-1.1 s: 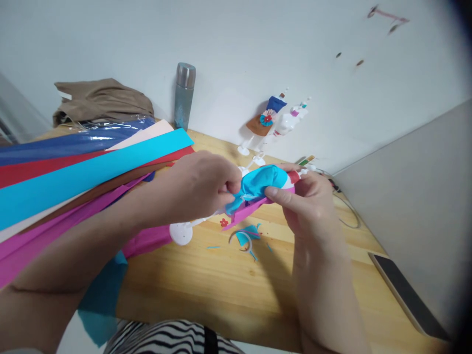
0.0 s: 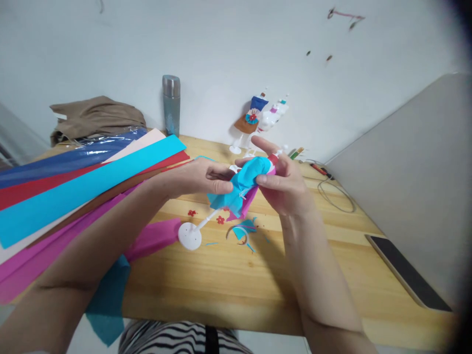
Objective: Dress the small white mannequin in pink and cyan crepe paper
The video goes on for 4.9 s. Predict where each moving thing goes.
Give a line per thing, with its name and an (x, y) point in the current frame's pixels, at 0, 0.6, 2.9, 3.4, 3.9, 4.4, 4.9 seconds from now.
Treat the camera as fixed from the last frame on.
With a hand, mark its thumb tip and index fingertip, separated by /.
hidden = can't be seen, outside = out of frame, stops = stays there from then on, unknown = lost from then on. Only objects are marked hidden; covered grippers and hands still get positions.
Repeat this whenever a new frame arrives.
small white mannequin draped in pink and cyan crepe paper: (240, 188) (233, 186) (220, 249) (222, 251) stops
left hand: (237, 188)/(235, 189) (197, 230)/(188, 221) unknown
right hand: (250, 178)/(250, 142) (244, 169)/(248, 172) (231, 248)/(229, 255) (230, 252)/(231, 261) (234, 253)/(234, 262) (237, 256)/(236, 264) (235, 259)/(235, 269)

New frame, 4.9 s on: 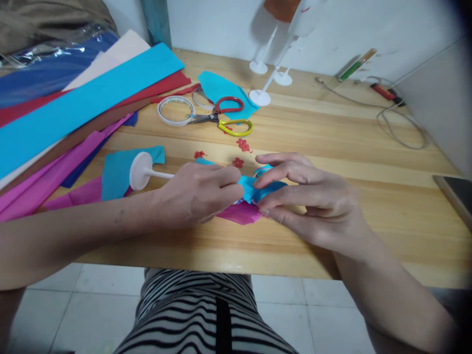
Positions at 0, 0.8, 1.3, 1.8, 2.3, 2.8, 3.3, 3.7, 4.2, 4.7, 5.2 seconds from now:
small white mannequin draped in pink and cyan crepe paper: (245, 194) (240, 191) (242, 187) (242, 186) (242, 185) (242, 185) (242, 185) (240, 182) (241, 181) (242, 183) (244, 187)
left hand: (226, 189)/(215, 204) (231, 185)/(229, 194) (230, 184)/(231, 191) (229, 185)/(231, 193) (229, 184)/(231, 193) (229, 182)/(232, 192) (231, 180)/(234, 189) (234, 179)/(231, 193) (229, 181)/(233, 195) (230, 185)/(229, 199) (229, 189)/(236, 203)
right hand: (262, 204)/(263, 218) (257, 204)/(258, 205) (264, 192)/(252, 198) (258, 189)/(259, 198) (266, 192)/(256, 193) (262, 209)/(266, 208) (256, 201)/(257, 198) (251, 199)/(249, 192) (259, 202)/(260, 195) (257, 203)/(250, 193) (262, 210)/(257, 210)

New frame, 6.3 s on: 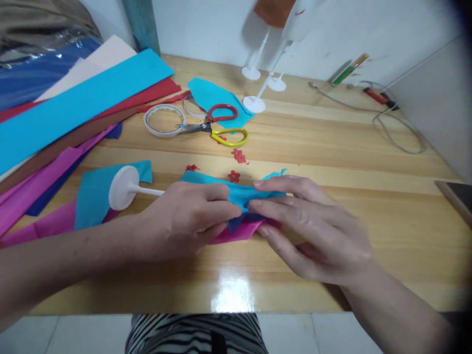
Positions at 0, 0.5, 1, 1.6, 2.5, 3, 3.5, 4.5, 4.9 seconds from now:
small white mannequin draped in pink and cyan crepe paper: (239, 207) (238, 205) (240, 204) (239, 203) (235, 202) (226, 169) (148, 50) (192, 12) (208, 21)
left hand: (221, 214)/(225, 228) (220, 209)/(226, 228) (224, 204)/(217, 217) (223, 202)/(222, 213) (221, 195)/(224, 203) (202, 137)/(207, 139) unknown
right hand: (258, 222)/(246, 208) (251, 206)/(239, 186) (267, 198)/(253, 179) (269, 190)/(258, 177) (284, 210)/(289, 217) (299, 163)/(314, 178) unknown

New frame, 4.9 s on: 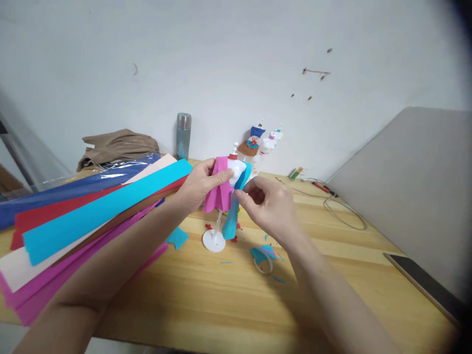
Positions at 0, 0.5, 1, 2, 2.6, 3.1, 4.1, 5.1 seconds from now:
left hand: (237, 170)/(234, 167) (246, 181)/(235, 172) (247, 179)/(236, 173) (241, 175)/(236, 167) (246, 178)/(235, 163) (240, 180)/(238, 170) (235, 189)/(240, 161) (248, 189)/(241, 165)
right hand: (237, 191)/(248, 201) (246, 192)/(249, 204) (241, 191)/(241, 203) (243, 192)/(241, 205) (239, 195)/(238, 207) (241, 195)/(241, 209) (243, 197)/(242, 200) (241, 198)/(233, 200)

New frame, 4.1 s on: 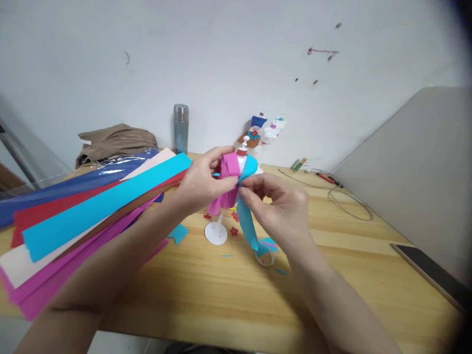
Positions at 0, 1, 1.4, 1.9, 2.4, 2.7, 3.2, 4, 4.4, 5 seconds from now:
small white mannequin draped in pink and cyan crepe paper: (233, 184) (232, 184) (231, 182) (233, 185) (238, 187) (236, 187) (234, 187) (234, 187) (226, 183) (220, 182)
left hand: (234, 181)/(239, 151) (247, 181)/(239, 155) (239, 177)/(236, 155) (244, 180)/(239, 153) (247, 181)/(250, 158) (244, 175)/(247, 157) (244, 177)/(249, 162) (246, 182)/(250, 164) (236, 173)/(235, 153) (230, 167)/(227, 147)
right hand: (242, 189)/(240, 193) (239, 190)/(232, 193) (232, 203)/(220, 203) (258, 171)/(260, 164) (243, 177)/(243, 159) (241, 179)/(240, 158) (236, 180)/(237, 159) (228, 186)/(236, 156) (241, 179)/(244, 156) (236, 181)/(240, 183)

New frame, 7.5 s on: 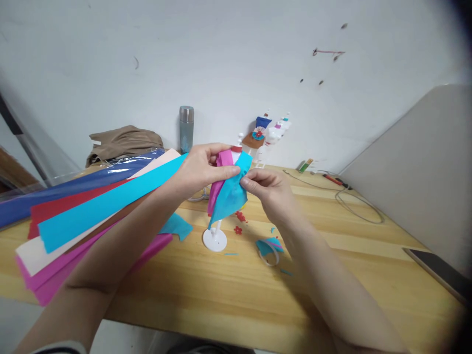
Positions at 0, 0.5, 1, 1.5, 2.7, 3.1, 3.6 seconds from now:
small white mannequin draped in pink and cyan crepe paper: (228, 183) (229, 184) (231, 183) (231, 183) (239, 186) (241, 186) (243, 183)
left hand: (242, 173)/(241, 151) (246, 175)/(243, 154) (246, 175)/(242, 152) (248, 173)/(243, 151) (245, 166)/(237, 169) (242, 182)/(237, 186) (242, 182)/(236, 184)
right hand: (233, 180)/(241, 186) (241, 181)/(243, 187) (235, 184)/(244, 184) (232, 184)/(246, 175) (239, 184)/(243, 179) (245, 182)/(245, 180) (248, 182)/(247, 180)

